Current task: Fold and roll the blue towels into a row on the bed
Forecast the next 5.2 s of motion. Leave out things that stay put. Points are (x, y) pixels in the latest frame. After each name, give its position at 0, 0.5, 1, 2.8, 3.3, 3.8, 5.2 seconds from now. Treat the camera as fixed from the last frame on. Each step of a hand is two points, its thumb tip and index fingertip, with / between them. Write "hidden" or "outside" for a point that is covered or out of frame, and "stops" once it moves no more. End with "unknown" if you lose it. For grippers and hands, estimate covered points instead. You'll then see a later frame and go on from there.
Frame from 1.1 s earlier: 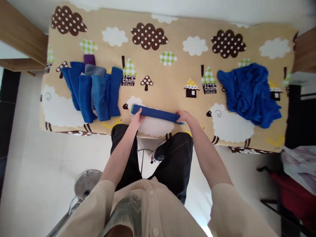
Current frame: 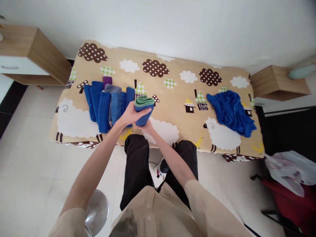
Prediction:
blue towel with green trim: (143, 111) (139, 111) (139, 110) (132, 107) stops
plain blue towel: hidden hidden hidden hidden (231, 114) (220, 140) (188, 198)
left hand: (152, 109)/(151, 103) (148, 113)/(147, 109) (148, 111)/(146, 106) unknown

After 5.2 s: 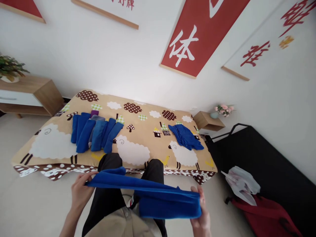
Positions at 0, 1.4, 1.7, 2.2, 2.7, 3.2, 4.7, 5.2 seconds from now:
plain blue towel: (148, 193) (162, 153) (160, 159) (154, 143) (157, 133) (153, 142) (143, 145) (144, 147)
left hand: (92, 182)/(98, 173) (78, 133)/(82, 130) (89, 134)/(91, 132) (121, 117)/(119, 118) (119, 129)/(119, 129) (118, 145)/(119, 147) (136, 153)/(136, 153) (137, 154)/(136, 154)

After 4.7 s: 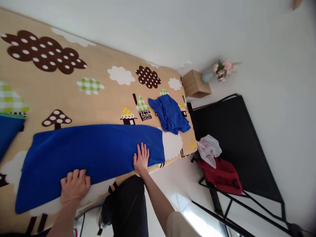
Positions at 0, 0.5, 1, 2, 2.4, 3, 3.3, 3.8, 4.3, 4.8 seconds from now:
plain blue towel: (101, 153) (104, 154) (106, 153) (103, 153) (110, 153) (123, 150) (126, 148) (134, 145) stops
left hand: (87, 177)/(86, 173) (88, 177)/(89, 174) (88, 177)/(88, 174) (89, 176)/(87, 173) (88, 178)/(89, 175) (85, 180)/(86, 177) (82, 180)/(83, 178) (77, 144)/(63, 134) (48, 133)/(45, 130) (64, 136)/(56, 125)
right hand: (136, 155)/(138, 145) (159, 127)/(160, 130) (160, 123)/(162, 121) (161, 150)/(165, 145) (138, 158)/(141, 148) (137, 159)/(139, 148) stops

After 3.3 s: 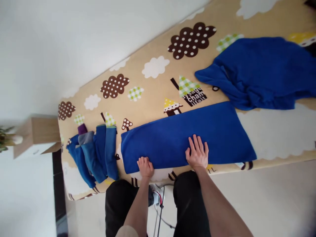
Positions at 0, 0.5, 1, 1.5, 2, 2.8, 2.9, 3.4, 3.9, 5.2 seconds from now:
plain blue towel: (175, 140) (182, 137) (182, 138) (183, 138) (181, 138) (173, 141) (171, 142) (168, 146) (169, 144) (170, 148)
left hand: (148, 162)/(150, 161) (137, 139)/(130, 133) (124, 133)/(124, 131) (130, 134)/(125, 128) (137, 155)/(131, 148) (135, 167)/(127, 163) (135, 166)/(127, 162) (134, 155)/(128, 148) (135, 153)/(130, 145) (121, 201)/(115, 190)
right hand: (189, 149)/(190, 138) (190, 149)/(190, 137) (190, 149)/(190, 137) (189, 149)/(190, 137) (190, 149)/(190, 137) (190, 151)/(190, 139) (190, 151)/(190, 139) (191, 152)/(190, 140) (190, 151)/(190, 139) (175, 172)/(174, 171)

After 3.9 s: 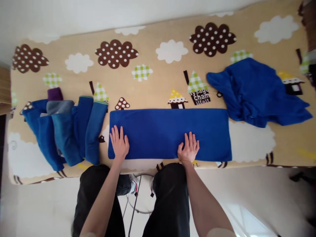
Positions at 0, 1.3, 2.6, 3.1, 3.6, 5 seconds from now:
plain blue towel: (167, 134) (167, 138) (173, 132) (176, 176) hidden outside
left hand: (125, 137)/(121, 127) (101, 187)/(94, 175) (171, 107)/(170, 108) (163, 103)/(160, 111) unknown
right hand: (183, 145)/(186, 133) (166, 162)/(164, 160) (169, 157)/(167, 155) (216, 216)/(202, 208) unknown

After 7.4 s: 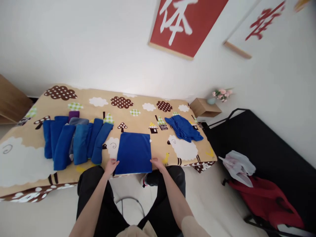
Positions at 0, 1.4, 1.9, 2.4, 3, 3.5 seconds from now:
plain blue towel: (134, 153) (139, 148) (137, 150) (137, 150) (134, 147) (136, 144)
left hand: (119, 160)/(116, 160) (154, 163)/(155, 163) (127, 132)/(126, 132) (127, 134)/(125, 132) (129, 130)/(122, 130) (131, 131)/(127, 128)
right hand: (150, 160)/(152, 159) (151, 134)/(151, 134) (150, 134)/(150, 135) (150, 134)/(150, 135) (150, 132)/(151, 133) (150, 131)/(148, 130)

